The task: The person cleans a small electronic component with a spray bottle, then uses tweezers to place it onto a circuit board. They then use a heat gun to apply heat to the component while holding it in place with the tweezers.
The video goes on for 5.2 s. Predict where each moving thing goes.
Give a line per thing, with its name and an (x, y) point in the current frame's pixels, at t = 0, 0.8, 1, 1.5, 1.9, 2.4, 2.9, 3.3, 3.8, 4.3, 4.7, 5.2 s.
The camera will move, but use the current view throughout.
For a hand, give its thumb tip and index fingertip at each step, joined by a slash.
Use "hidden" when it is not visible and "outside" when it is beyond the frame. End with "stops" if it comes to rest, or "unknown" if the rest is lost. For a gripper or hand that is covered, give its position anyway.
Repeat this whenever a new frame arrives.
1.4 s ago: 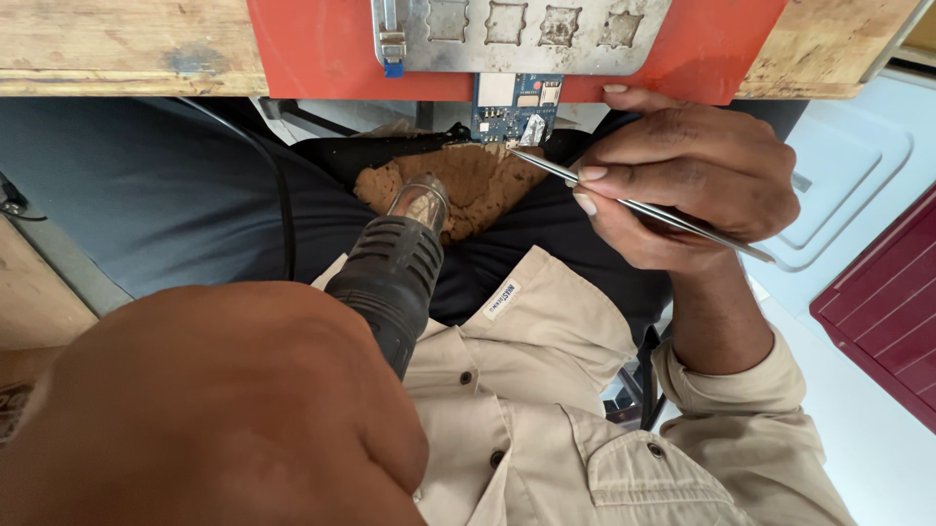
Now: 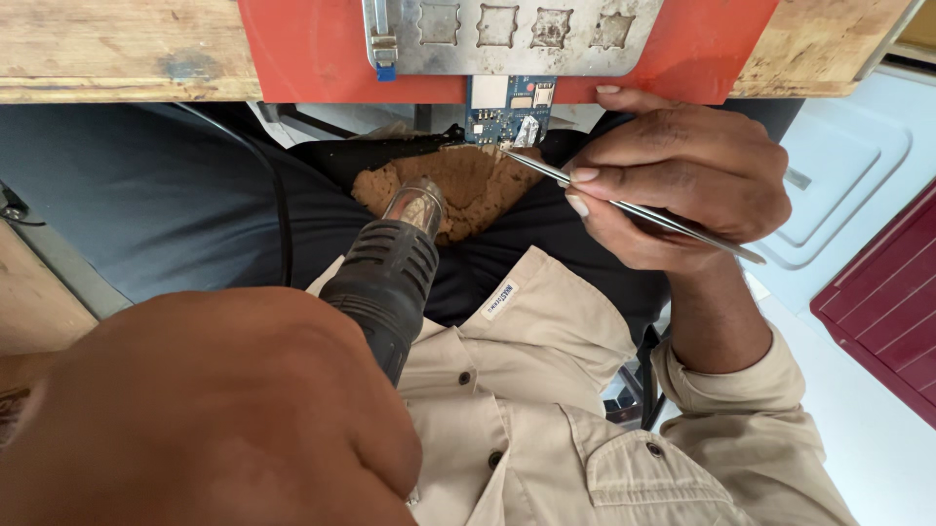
black heat gun: (383, 283) (423, 277) (426, 273) (416, 265) (433, 268) (382, 270) (351, 262) (350, 246) (366, 241) (384, 250) (393, 256) (380, 257)
metal tweezers: (632, 207) (647, 194) (639, 194) (643, 196) (648, 195) (640, 195) (648, 167) (620, 160) (614, 163) (620, 168) stops
left hand: outside/(279, 505) outside/(320, 496) (337, 519)/(323, 503) (352, 472)/(323, 487) outside/(320, 502) (287, 479)/(261, 484) outside/(279, 524) outside outside/(334, 513) outside/(341, 521) outside outside/(317, 520)
right hand: (568, 177)/(589, 170) (581, 176)/(605, 166) (571, 177)/(597, 168) (571, 180)/(596, 170) (578, 177)/(598, 167) (567, 179)/(588, 171) (574, 151)/(592, 148) (559, 156)/(568, 148) (553, 164)/(565, 155) (556, 168)/(570, 157) stops

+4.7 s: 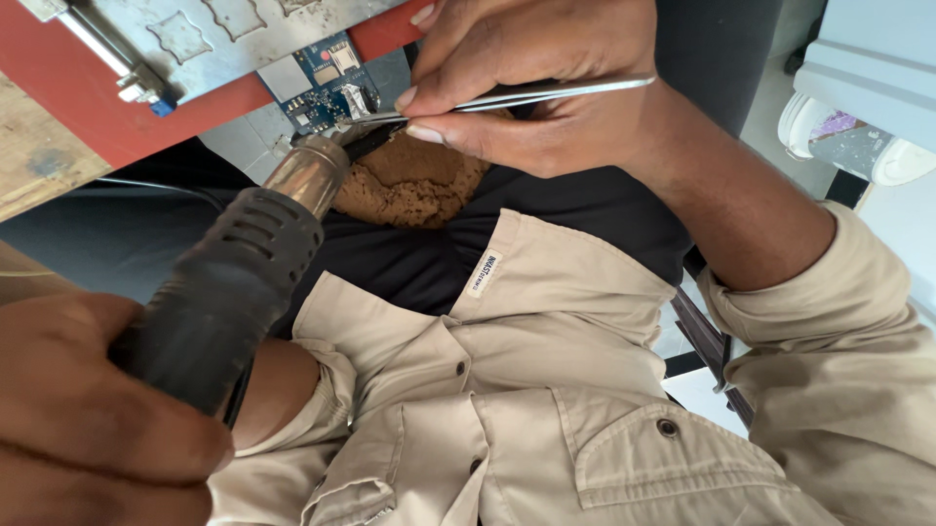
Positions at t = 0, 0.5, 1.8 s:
left hand: outside/(206, 524) outside/(199, 519) outside/(182, 521)

